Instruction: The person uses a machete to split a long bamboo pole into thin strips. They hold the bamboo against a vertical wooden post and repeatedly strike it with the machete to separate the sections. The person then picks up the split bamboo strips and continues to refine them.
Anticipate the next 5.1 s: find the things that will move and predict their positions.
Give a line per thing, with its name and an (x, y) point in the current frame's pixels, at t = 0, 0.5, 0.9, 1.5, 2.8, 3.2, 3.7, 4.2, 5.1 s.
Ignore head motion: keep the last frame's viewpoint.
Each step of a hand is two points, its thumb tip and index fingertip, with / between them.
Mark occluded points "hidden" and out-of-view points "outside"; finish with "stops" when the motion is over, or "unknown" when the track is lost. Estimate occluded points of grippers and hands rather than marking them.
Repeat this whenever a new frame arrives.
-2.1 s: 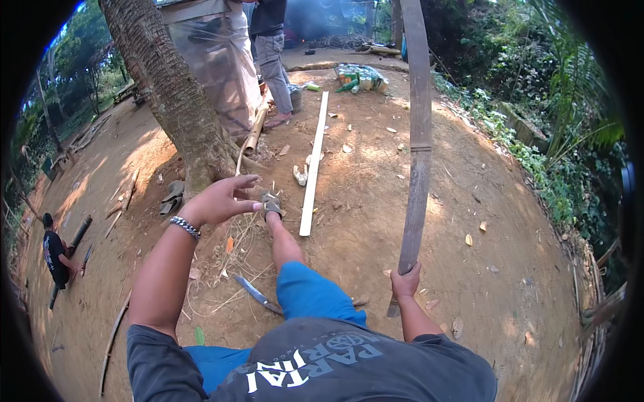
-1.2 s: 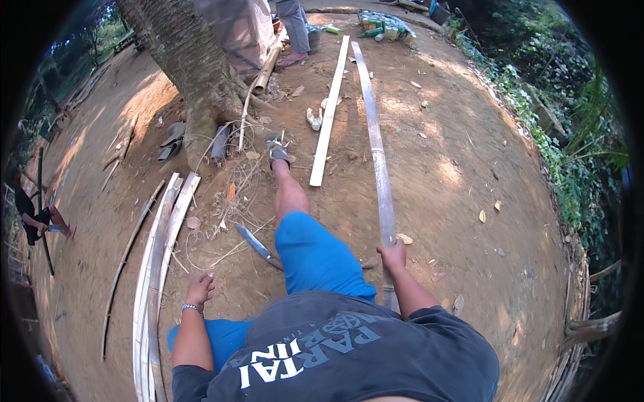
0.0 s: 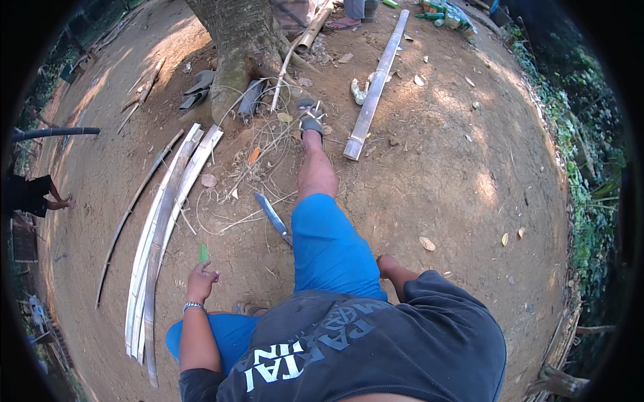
machete: (276, 220) (276, 220) (276, 220) (276, 220) (274, 224) (281, 221) (279, 221) (274, 223) (201, 190)
wide bamboo slat, brown outside and white inside: (159, 231) (159, 231) (159, 231) (159, 231) (159, 231) (155, 226) (154, 215) (116, 221) (128, 249)
pale split bamboo slat: hidden hidden hidden hidden hidden (163, 215) (151, 213) (134, 210) (136, 240)
left hand: (218, 274)/(209, 262) (205, 275)/(192, 263) (185, 391)/(155, 352) (227, 337)/(214, 326) (168, 253)/(163, 252) (170, 217)/(160, 215) (167, 218)/(158, 219) (126, 222)/(122, 226) (148, 251)/(135, 239)
right hand: (376, 270)/(379, 266) (291, 226)/(279, 198) (382, 219)/(390, 212) (303, 268)/(301, 247) (291, 251)/(294, 238) (297, 251)/(302, 238) (297, 251)/(300, 238) (293, 248)/(296, 235) (207, 210)/(211, 205)

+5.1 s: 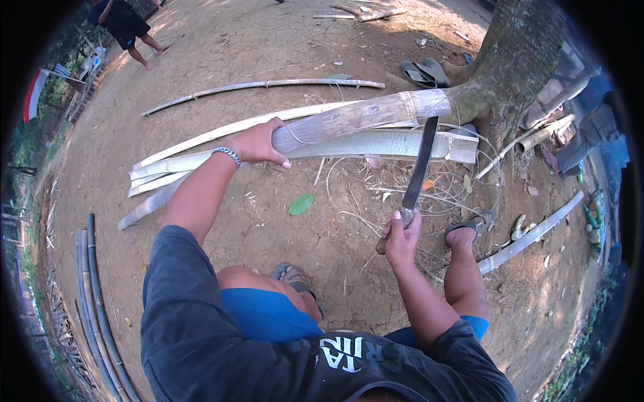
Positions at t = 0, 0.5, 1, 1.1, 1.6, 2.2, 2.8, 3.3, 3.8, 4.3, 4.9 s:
machete: (413, 191) (410, 203) (380, 227) (381, 228) (427, 239) (399, 222) (398, 228) (398, 171) (403, 234) (415, 242) (415, 260)
wide bamboo slat, brown outside and white inside: (277, 141) (273, 151) (283, 177) (283, 180) (291, 204) (287, 227) (274, 195) (269, 197) (259, 173) (235, 141) hidden
pale split bamboo slat: (302, 148) (306, 166) (306, 166) (306, 166) (306, 166) (306, 166) (306, 166) (296, 142) (262, 152) stops
left hand: (287, 162)/(281, 131) (277, 145)/(278, 143) (294, 188)/(295, 164) (291, 191)/(293, 166) (295, 208)/(294, 202) (296, 230)/(294, 226) (276, 202)/(280, 184) (271, 199)/(274, 178) (257, 187)/(254, 157) (218, 174)/(218, 161) unknown
right hand: (397, 212)/(401, 209) (394, 223)/(397, 223) (372, 246)/(375, 248) (372, 246)/(376, 247) (412, 255)/(420, 253) (428, 233)/(427, 226) (396, 238)/(397, 240) (394, 195)/(396, 196) (396, 247)/(398, 250) (407, 263)/(410, 265) (409, 293)/(412, 290)

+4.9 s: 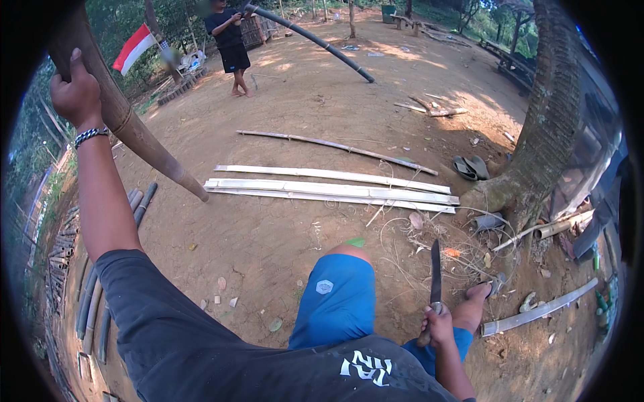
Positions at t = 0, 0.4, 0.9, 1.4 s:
machete: (436, 288) (424, 254) (462, 207) (515, 191)
wide bamboo slat, brown outside and white inside: (113, 109) (121, 60) outside outside
right hand: (427, 308)/(430, 308) (414, 290)/(420, 286) (445, 297)/(466, 267) (480, 300)/(512, 271)

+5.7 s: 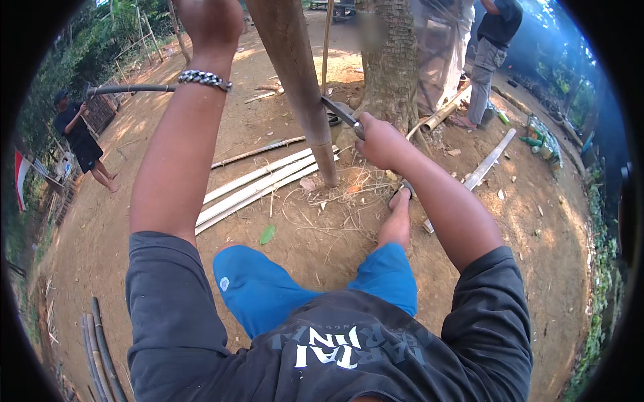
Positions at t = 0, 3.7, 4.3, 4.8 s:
machete: (347, 117) (345, 162) (339, 181) (337, 154)
wide bamboo slat, brown outside and white inside: (282, 30) (328, 78) (329, 81) (330, 84)
left hand: outside (296, 37)/(284, 38) (293, 73)/(281, 71) (291, 82)/(280, 81)
right hand: (355, 140)/(361, 126) (352, 174)/(355, 169) (344, 189)/(345, 185) (342, 166)/(343, 162)

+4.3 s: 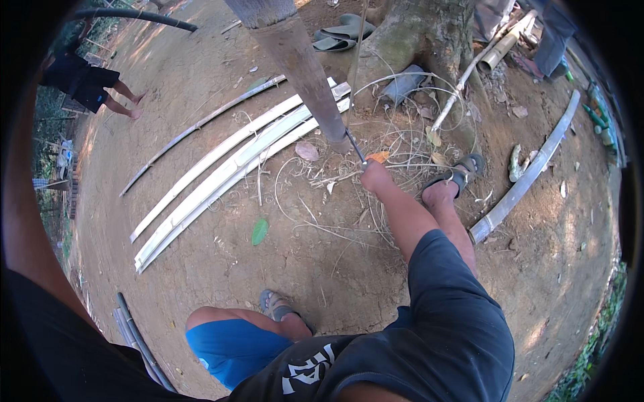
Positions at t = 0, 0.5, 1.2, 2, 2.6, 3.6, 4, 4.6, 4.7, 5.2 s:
machete: (358, 154) (354, 120) (355, 122) (365, 158) (357, 220) (351, 296) (333, 291) (351, 295) stops
wide bamboo slat, brown outside and white inside: (264, 14) (285, 19) (301, 48) (215, 51) hidden (134, 378) (131, 401) outside outside (122, 384)
right hand: (366, 169)/(367, 159) (361, 142)/(364, 133) (362, 157)/(367, 149) (383, 177)/(385, 172) (341, 241)/(343, 244) (342, 309)/(344, 312) (336, 316)/(338, 316) (343, 309)/(343, 313) stops

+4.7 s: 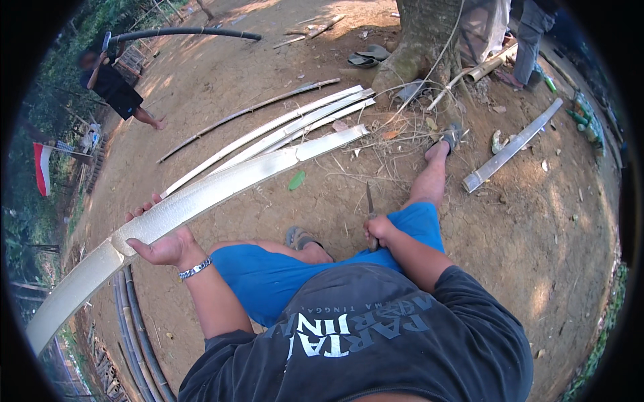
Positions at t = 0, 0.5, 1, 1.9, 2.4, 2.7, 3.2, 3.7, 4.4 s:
machete: (370, 209) (372, 210) (372, 209) (368, 164) (357, 166) (370, 150) (285, 158) (324, 156) (324, 150)
wide bamboo slat, brown outside and white inside: (141, 230) (170, 175) (196, 76) (176, 201) (174, 212) (206, 198) (217, 201) (225, 210) (218, 213)
left hand: (127, 243)/(129, 213) (161, 175)/(169, 156) (194, 82)/(187, 76) (139, 220)/(147, 195) (148, 222)/(153, 203) (172, 248)/(164, 216) (189, 251)/(171, 228) (197, 257)/(174, 234) (194, 256)/(173, 236)
right hand: (364, 227)/(365, 230) (364, 228)/(366, 230) (366, 227)/(368, 229) (371, 207)/(375, 206) (364, 204)/(371, 204) (371, 188)/(378, 186) (326, 202)/(327, 192) (340, 200)/(342, 193) (351, 190)/(351, 184)

